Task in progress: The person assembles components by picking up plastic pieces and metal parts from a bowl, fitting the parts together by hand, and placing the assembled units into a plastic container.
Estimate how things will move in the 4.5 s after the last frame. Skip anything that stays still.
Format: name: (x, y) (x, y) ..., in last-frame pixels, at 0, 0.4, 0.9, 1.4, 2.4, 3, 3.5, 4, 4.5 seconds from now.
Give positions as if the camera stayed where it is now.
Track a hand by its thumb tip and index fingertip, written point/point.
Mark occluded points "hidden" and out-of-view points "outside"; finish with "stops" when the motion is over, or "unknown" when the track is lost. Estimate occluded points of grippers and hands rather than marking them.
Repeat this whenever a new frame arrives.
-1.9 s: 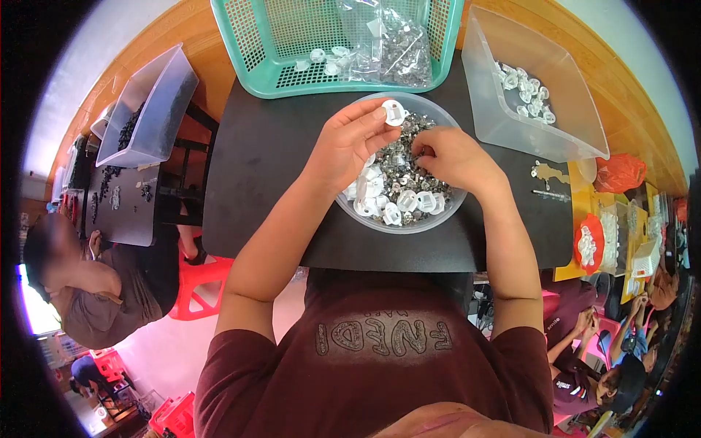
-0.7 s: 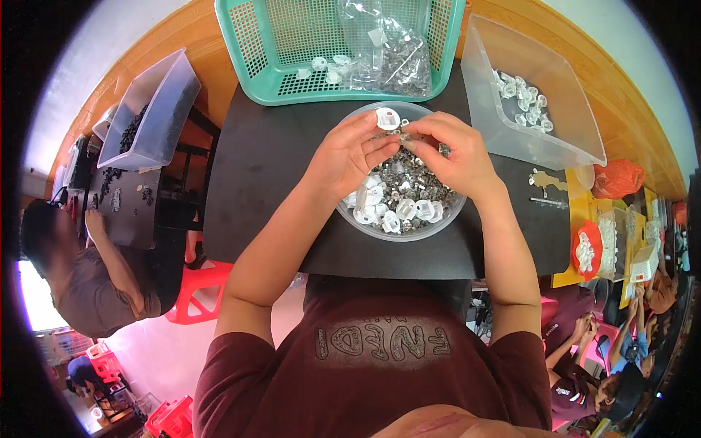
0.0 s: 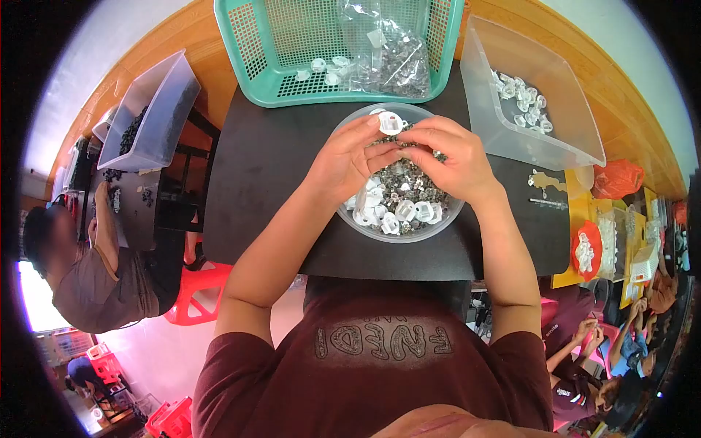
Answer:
white round plastic piece: (390, 123) (394, 126) (401, 132) (403, 133) (534, 75) hidden hidden hidden hidden
white round plastic piece: (405, 210) (405, 210) (405, 210) (405, 210) (405, 210) (405, 210) (407, 163) (396, 137) (393, 137)
left hand: (371, 118)/(390, 118) (379, 123)/(395, 116) (388, 135)/(401, 123) (392, 141)/(403, 125) (371, 117)/(389, 109) (412, 206)/(414, 189) (407, 187)/(411, 162) (402, 151)/(400, 126) (388, 130)/(399, 123)
right hand: (410, 152)/(407, 140) (416, 145)/(416, 136) (415, 151)/(413, 142) (413, 146)/(414, 138) (533, 90)/(546, 78) (422, 167)/(424, 164) (421, 130)/(423, 121) (415, 132)/(413, 131) (410, 133)/(409, 127)

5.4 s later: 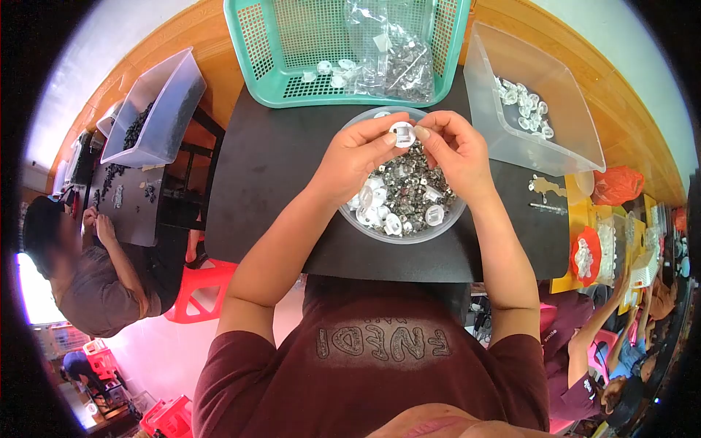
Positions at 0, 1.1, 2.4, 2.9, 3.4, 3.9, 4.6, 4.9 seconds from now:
white round plastic piece: (402, 135) (403, 139) (407, 132) (513, 117) hidden hidden hidden hidden
white round plastic piece: (434, 194) (434, 194) (434, 194) (434, 195) (417, 152) (414, 145) (409, 139) (401, 130)
left hand: (391, 131)/(405, 118) (391, 136)/(407, 124) (389, 127)/(408, 119) (389, 125)/(409, 123) (403, 149)/(411, 140) (395, 138)/(404, 124) (398, 137)/(409, 125) (391, 131)/(402, 117)
right hand: (420, 135)/(420, 129) (416, 152)/(413, 141) (418, 149)/(411, 135) (442, 202)/(443, 185) (424, 161)/(422, 159) (418, 142)/(417, 131) (421, 135)/(419, 133) (417, 139)/(417, 139)

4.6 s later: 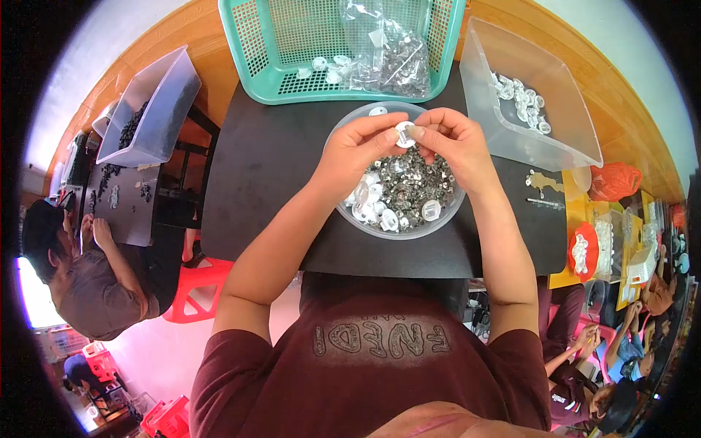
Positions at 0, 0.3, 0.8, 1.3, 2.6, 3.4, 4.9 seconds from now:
white round plastic piece: (404, 134) (396, 124) (395, 125) (394, 124) (391, 121) (398, 125) (512, 79)
small metal part: hidden hidden hidden hidden (416, 124) (396, 135) hidden
left hand: (393, 132)/(404, 119) (386, 126)/(397, 112) (383, 124)/(392, 111) (383, 124)/(392, 111) (377, 117)/(391, 110) (387, 129)/(395, 117) (400, 161)/(406, 147)
right hand: (417, 129)/(415, 128) (413, 134)/(412, 134) (408, 166)/(402, 161) (404, 165)/(404, 160) (423, 122)/(419, 118) (411, 145)/(405, 133) (511, 93)/(520, 78)

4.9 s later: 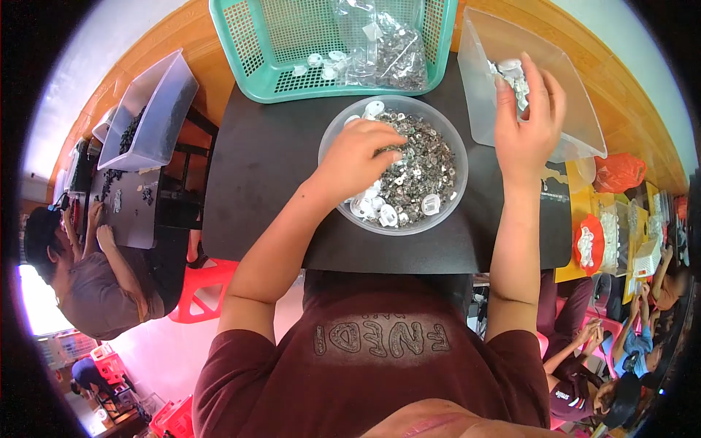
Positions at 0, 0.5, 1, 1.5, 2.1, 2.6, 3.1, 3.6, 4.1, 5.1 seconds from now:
white round plastic piece: hidden hidden hidden (403, 133) (392, 126) (393, 123) (393, 124) (377, 108) (382, 112) (385, 116)
left hand: (397, 155)/(402, 141) (386, 155)/(386, 151) (383, 142)/(385, 138) (399, 134)/(404, 123) (379, 122)/(385, 115) (382, 123)/(392, 110) (380, 121)/(390, 112) (364, 107)/(373, 97) (370, 110)/(380, 103) (371, 111)/(383, 103)
right hand: (507, 81)/(517, 65) (416, 153)/(409, 145) (401, 163)/(398, 158) (415, 121)/(417, 133) (402, 131)/(407, 135) (404, 129)/(408, 137) (404, 131)/(407, 142) (395, 156)/(392, 151) (401, 154)/(401, 149) (416, 122)/(411, 109)

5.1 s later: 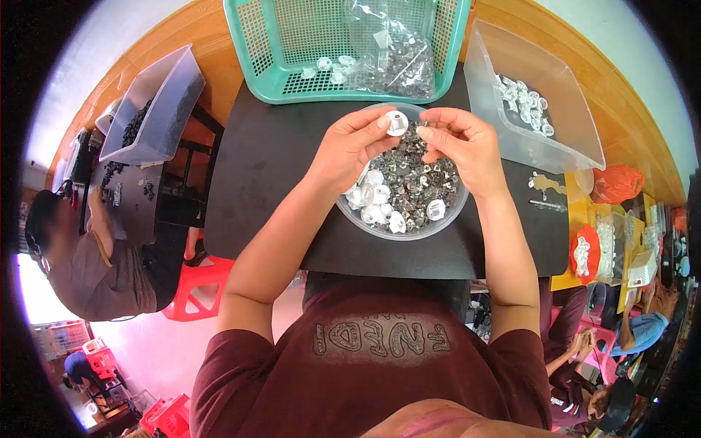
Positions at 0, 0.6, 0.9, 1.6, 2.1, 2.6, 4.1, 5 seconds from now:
white round plastic piece: (395, 123) (403, 132) (406, 132) (405, 134) (401, 129) (406, 131) hidden hidden
white round plastic piece: (436, 209) (436, 209) (436, 209) (436, 209) (436, 209) (436, 209) (422, 172) (396, 128)
small metal part: (423, 124) (404, 137) (405, 136) hidden hidden hidden hidden hidden
left hand: (382, 118)/(393, 110) (392, 134)/(402, 119) (394, 135)/(403, 120) (396, 131)/(409, 124) unknown
right hand: (427, 130)/(421, 118) (415, 145)/(416, 132) (414, 144)/(413, 137) (416, 140)/(416, 129) (408, 145)/(408, 131) (412, 140)/(414, 129) (430, 161)/(427, 153) (424, 156)/(420, 149)

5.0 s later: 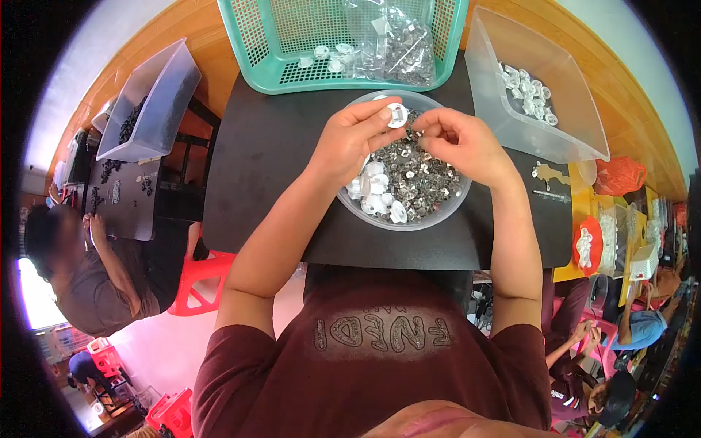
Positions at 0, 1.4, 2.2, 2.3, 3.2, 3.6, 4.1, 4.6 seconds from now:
white round plastic piece: (395, 115) (392, 111) (398, 116) (397, 115) (398, 116) (401, 120) (405, 121) (409, 128)
left hand: (386, 111)/(398, 104) (381, 107)/(393, 99) (387, 112)/(399, 105) (386, 110)/(398, 103) (387, 112)/(398, 103) (392, 116)/(404, 108) (395, 120)/(404, 108) (399, 124)/(410, 115)
right hand: (425, 143)/(421, 136) (414, 144)/(413, 135) (416, 125)/(417, 120) (416, 143)/(417, 139) (418, 145)/(424, 139) (418, 139)/(422, 132) (414, 133)/(418, 124) (422, 120)/(422, 112)

